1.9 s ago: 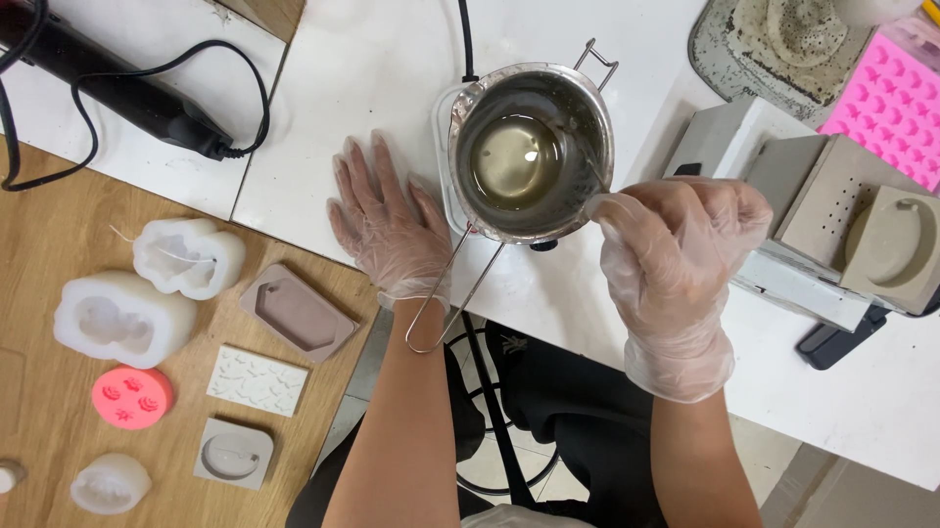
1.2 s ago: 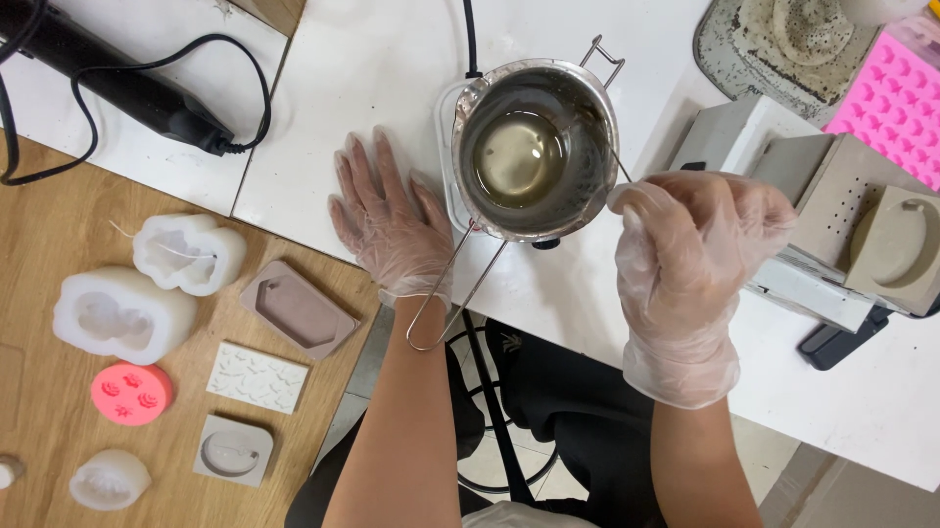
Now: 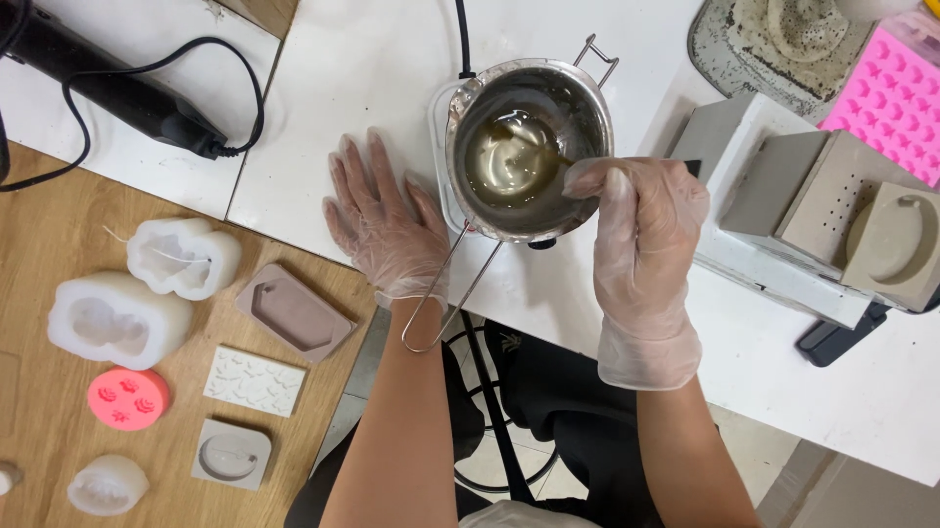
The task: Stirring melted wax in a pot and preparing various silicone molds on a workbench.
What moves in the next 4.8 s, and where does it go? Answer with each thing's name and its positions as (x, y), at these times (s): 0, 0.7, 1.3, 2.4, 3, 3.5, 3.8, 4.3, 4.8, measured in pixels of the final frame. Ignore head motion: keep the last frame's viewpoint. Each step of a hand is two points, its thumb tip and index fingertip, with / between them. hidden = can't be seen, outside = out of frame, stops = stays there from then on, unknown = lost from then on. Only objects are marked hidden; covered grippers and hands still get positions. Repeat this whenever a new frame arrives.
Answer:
long gold stirring spoon: (564, 164) (589, 151) (557, 177) (546, 161) (562, 146) (559, 176) (555, 174) (573, 145) (570, 166)
right hand: (611, 174)/(574, 189) (656, 154)/(612, 183) (624, 164)/(577, 190) (628, 152)/(584, 175) (620, 157)/(576, 171) (630, 162)/(581, 191) (631, 161)/(579, 185) (642, 151)/(598, 170) (646, 148)/(597, 174)

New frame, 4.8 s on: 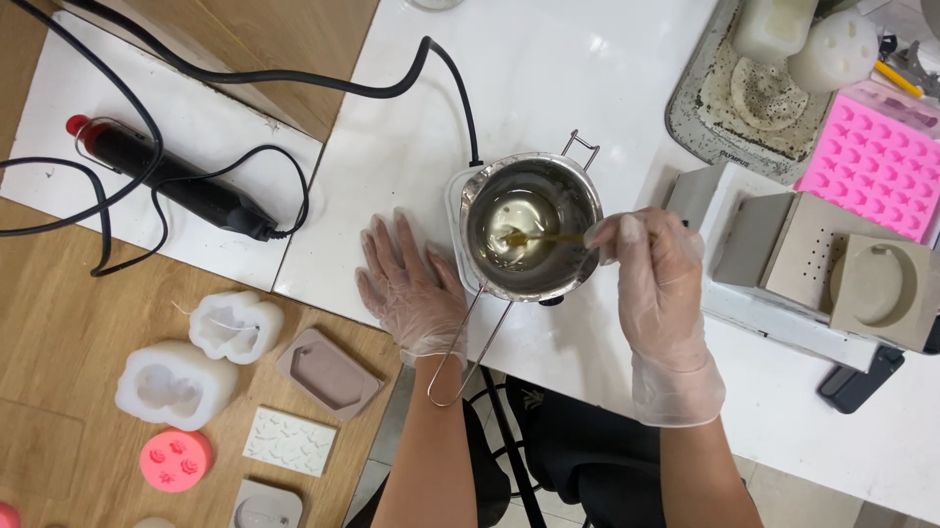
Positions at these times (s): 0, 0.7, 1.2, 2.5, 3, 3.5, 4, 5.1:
long gold stirring spoon: (564, 238) (571, 213) (570, 229) (576, 239) (564, 243) (555, 231) (559, 237) (579, 252)
right hand: (624, 221)/(587, 242) (623, 222)/(589, 230) (627, 221)/(587, 233) (640, 217)/(605, 236) (628, 219)/(596, 238) (618, 220)/(583, 239) (624, 217)/(590, 240) (622, 236)/(602, 263)

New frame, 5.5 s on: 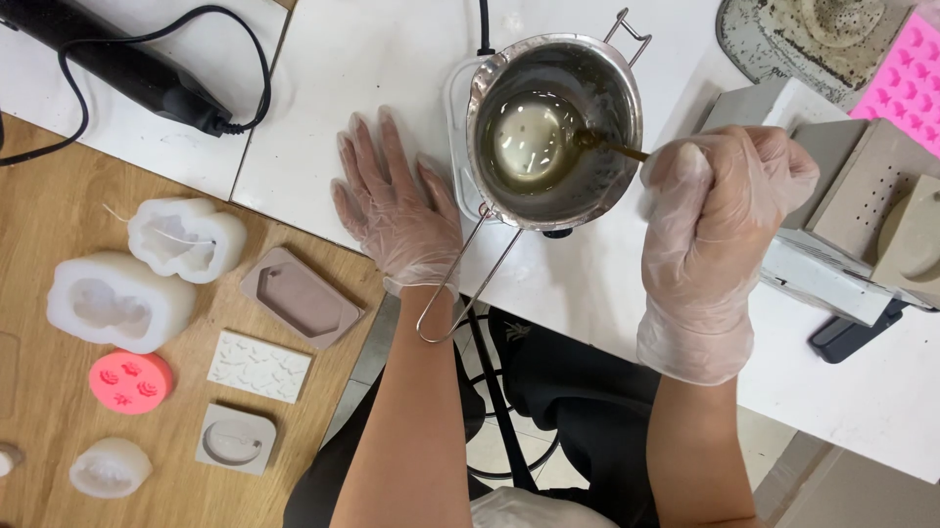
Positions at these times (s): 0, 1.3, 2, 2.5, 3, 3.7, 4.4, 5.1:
long gold stirring spoon: (626, 151) (600, 173) (577, 161) (608, 164) (612, 137) (573, 141) (604, 154) (584, 161)
right hand: (687, 149)/(654, 186) (679, 131)/(634, 186) (659, 135)/(614, 176) (680, 132)/(630, 183) (685, 117)/(634, 137) (665, 128)/(616, 150) (691, 122)/(634, 148) (691, 124)/(646, 151)

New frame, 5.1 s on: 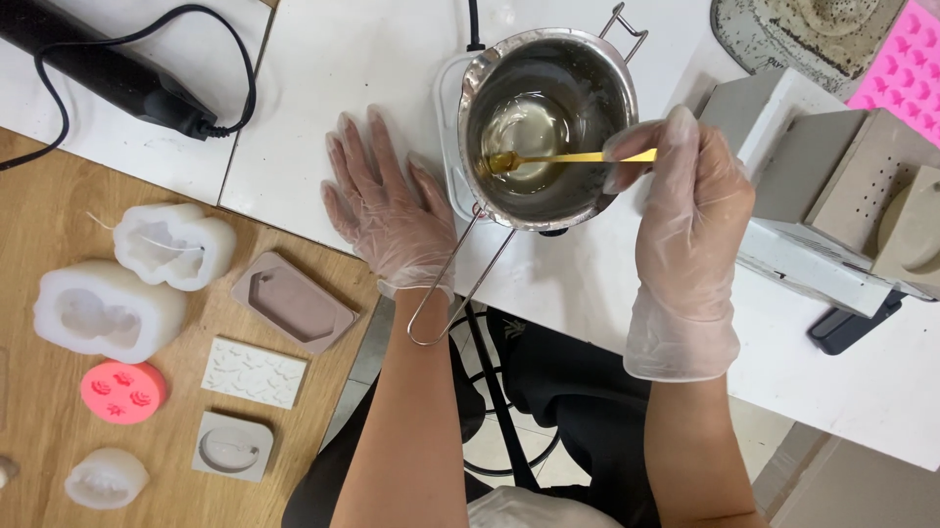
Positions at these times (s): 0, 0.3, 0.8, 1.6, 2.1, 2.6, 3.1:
right hand: (684, 119)/(639, 146) (686, 116)/(649, 146) (683, 111)/(630, 144) (566, 289)/(535, 318) (571, 249)/(512, 224) (573, 245)/(514, 219) (559, 238)/(549, 225)

